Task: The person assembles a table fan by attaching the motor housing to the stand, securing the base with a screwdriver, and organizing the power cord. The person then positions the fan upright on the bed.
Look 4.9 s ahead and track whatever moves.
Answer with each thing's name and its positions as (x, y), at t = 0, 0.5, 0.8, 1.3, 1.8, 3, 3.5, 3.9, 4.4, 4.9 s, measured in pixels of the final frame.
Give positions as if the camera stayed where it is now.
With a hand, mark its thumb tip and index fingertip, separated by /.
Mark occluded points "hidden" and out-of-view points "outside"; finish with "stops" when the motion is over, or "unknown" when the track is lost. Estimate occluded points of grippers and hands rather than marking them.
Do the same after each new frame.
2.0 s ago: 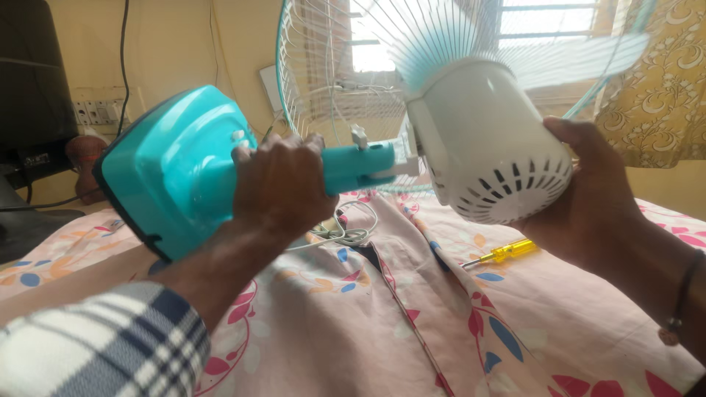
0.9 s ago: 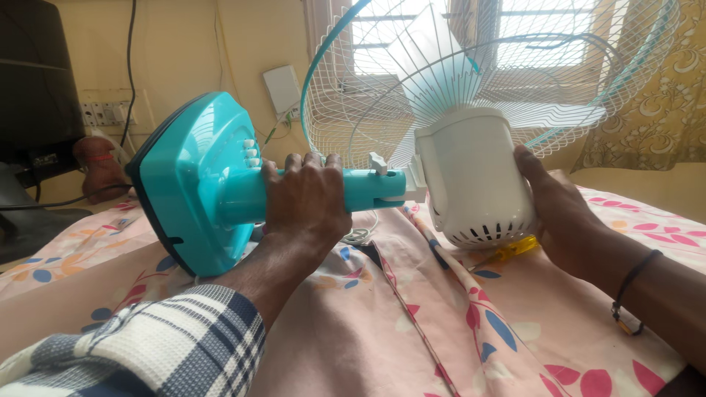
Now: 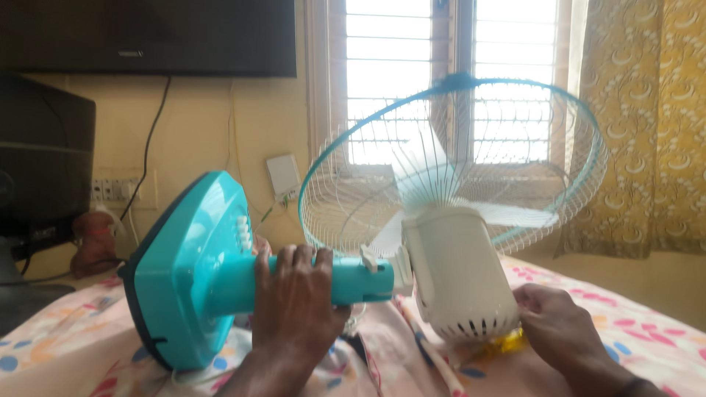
small white plastic knob: hidden hidden hidden hidden hidden (476, 309) (476, 310) (516, 256) (496, 249) (495, 254)
left hand: (345, 300)/(328, 255) (351, 348)/(312, 267) (289, 284)/(277, 266) (221, 312)/(187, 297) (231, 321)/(195, 311) (297, 333)/(220, 294) (294, 327)/(215, 288) (292, 317)/(227, 281) (288, 321)/(219, 283) (287, 328)/(223, 292)
right hand: (505, 304)/(509, 300) (453, 260)/(449, 251) (434, 280)/(433, 271) (450, 322)/(487, 277) (457, 312)/(491, 280) (459, 285)/(469, 255) (480, 311)/(489, 304) (526, 260)/(528, 256) (502, 251)/(499, 249) (501, 254)/(501, 257)

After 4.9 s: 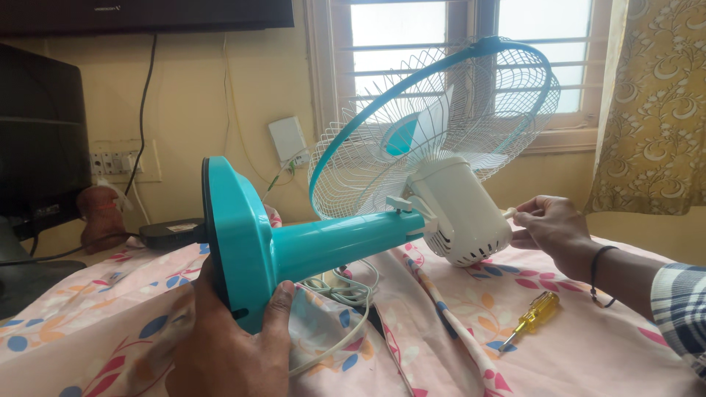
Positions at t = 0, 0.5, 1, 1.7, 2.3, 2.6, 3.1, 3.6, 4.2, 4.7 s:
teal and white table fan: (386, 217) (386, 220) (381, 222) (368, 220) (368, 212) (363, 218) (362, 234) (358, 239) (358, 237) (361, 258)
left hand: (285, 295)/(215, 259) (290, 290)/(223, 254) (283, 295)/(202, 261) (151, 238)/(152, 237) (193, 252)/(202, 249) (188, 198)/(174, 189) (207, 167)/(249, 179) (237, 190)/(273, 190) (252, 186)/(222, 157) (392, 279)/(399, 190)
right hand: (516, 213)/(515, 216) (516, 222)/(508, 224) (525, 223)/(527, 215) (191, 272)/(272, 211) (247, 258)/(280, 241) (286, 284)/(307, 261) (352, 295)/(356, 257) (396, 274)/(391, 241) (402, 264)/(413, 229) (416, 269)/(413, 236)

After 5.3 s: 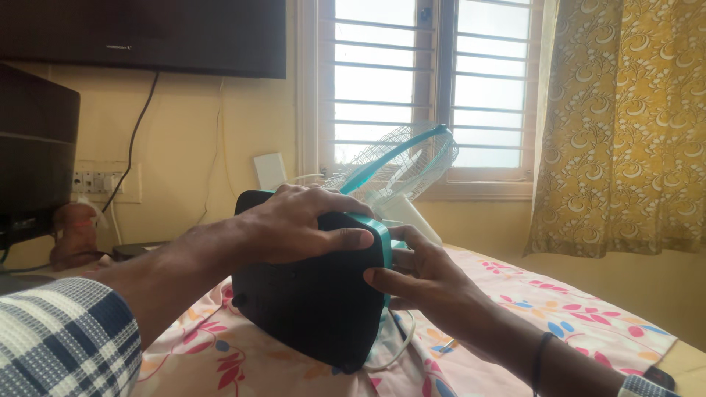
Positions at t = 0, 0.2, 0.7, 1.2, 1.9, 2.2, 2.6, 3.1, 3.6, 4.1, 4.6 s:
teal and white table fan: (342, 254) (341, 256) (347, 266) (351, 275) (326, 263) stops
yellow screwdriver: (424, 322) (424, 322) (475, 330) (461, 326) (456, 347) (436, 347) stops
black rubber foot: hidden hidden hidden (329, 390) (311, 376) (305, 370) (271, 357) (267, 356) (310, 288) (315, 287) (322, 289)
small metal screw: hidden hidden hidden hidden hidden hidden (290, 384) (306, 335) (323, 282) hidden hidden
left hand: (368, 244)/(373, 217) (368, 238)/(369, 217) (373, 260)/(369, 217) (370, 271)/(369, 207) (325, 392)/(320, 383) (297, 381)/(305, 364) (269, 353)/(275, 358) (264, 354)/(267, 348) (299, 283)/(307, 284) (305, 281)/(317, 286) (318, 289)/(332, 292)
right hand: (371, 271)/(367, 237) (411, 284)/(400, 253) (485, 330)/(470, 320) (471, 335)/(471, 323) (466, 344)/(466, 328) (444, 336)/(451, 335) (326, 367)/(320, 364) (310, 371)/(310, 373) (332, 283)/(326, 293) stops

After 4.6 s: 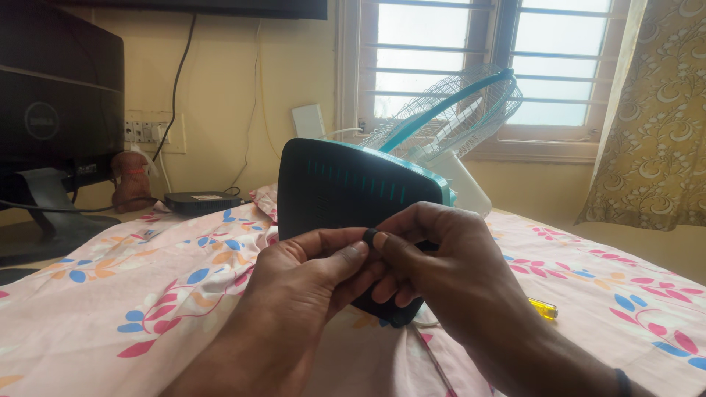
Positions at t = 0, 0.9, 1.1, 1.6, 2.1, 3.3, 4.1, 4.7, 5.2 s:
teal and white table fan: (381, 190) (381, 190) (381, 190) (381, 190) (381, 190) (393, 229) (386, 208) (387, 213) (385, 217)
yellow screwdriver: (541, 310) (541, 310) (541, 310) (505, 293) (504, 301) (626, 229) (598, 178) hidden hidden
black rubber foot: (370, 236) (418, 189) (416, 193) (420, 193) (423, 198) hidden (420, 187) stops
left hand: (363, 237)/(377, 242) (415, 189)/(413, 187) (413, 201)/(409, 187) (419, 193)/(421, 181) (421, 197)/(422, 186) (419, 198)/(432, 171) (411, 192)/(427, 165) (414, 191)/(424, 165) (417, 190)/(425, 164)
right hand: (375, 236)/(371, 244) (463, 213)/(451, 215) (499, 262)/(503, 263) (514, 303)/(524, 300) (514, 310)/(523, 304) (555, 218)/(543, 211) (458, 207)/(471, 194) (458, 194)/(481, 183) (453, 196)/(477, 181)

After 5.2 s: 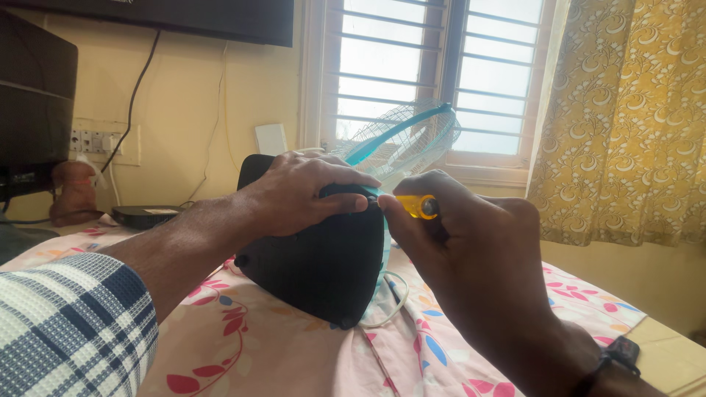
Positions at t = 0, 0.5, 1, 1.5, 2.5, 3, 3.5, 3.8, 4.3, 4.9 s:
teal and white table fan: (336, 226) (337, 225) (332, 223) (332, 223) (329, 232) (334, 236) (344, 235) (336, 228) (323, 238) (327, 240)
yellow screwdriver: (410, 205) (401, 215) (374, 204) (365, 178) (319, 198) (315, 212) (331, 198) (319, 200) (313, 196) (317, 210)
left hand: (366, 205)/(375, 183) (365, 204)/(376, 181) (334, 167)/(318, 168) (384, 176)/(373, 208) (296, 193)/(299, 176) (293, 181)/(291, 209) (309, 175)/(293, 179) (299, 204)/(291, 187) (298, 194)/(305, 172) (304, 192)/(295, 214)
right hand: (385, 210)/(405, 199) (372, 217)/(376, 185) (343, 209)/(374, 193) (350, 201)/(359, 195) (357, 209)/(347, 192) (352, 211)/(349, 205) (429, 199)/(425, 192) (385, 213)/(385, 206) (343, 205)/(336, 194) (343, 219)/(344, 202)

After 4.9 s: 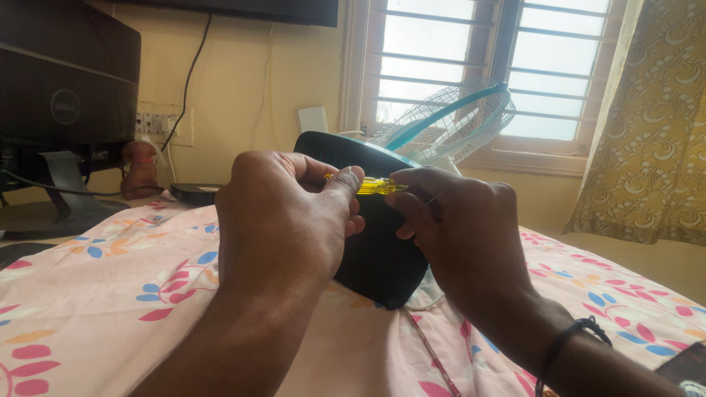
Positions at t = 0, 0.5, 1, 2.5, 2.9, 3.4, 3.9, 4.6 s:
teal and white table fan: (386, 212) (397, 212) (399, 211) (397, 198) (414, 192) stops
yellow screwdriver: (373, 185) (386, 189) (377, 186) (419, 184) (472, 151) (474, 147) hidden hidden
left hand: (361, 167)/(351, 188) (371, 181)/(361, 178) (369, 186)/(364, 164) (409, 177)/(389, 190) (465, 149)/(451, 143) (461, 166)/(469, 133) (478, 171)/(466, 153) (478, 143)/(458, 166)
right hand: (395, 197)/(395, 180) (462, 176)/(429, 185) (449, 185)/(425, 183) (439, 213)/(444, 167) (485, 184)/(478, 146) (481, 184)/(479, 151) (476, 193)/(473, 155) (477, 185)/(474, 148)

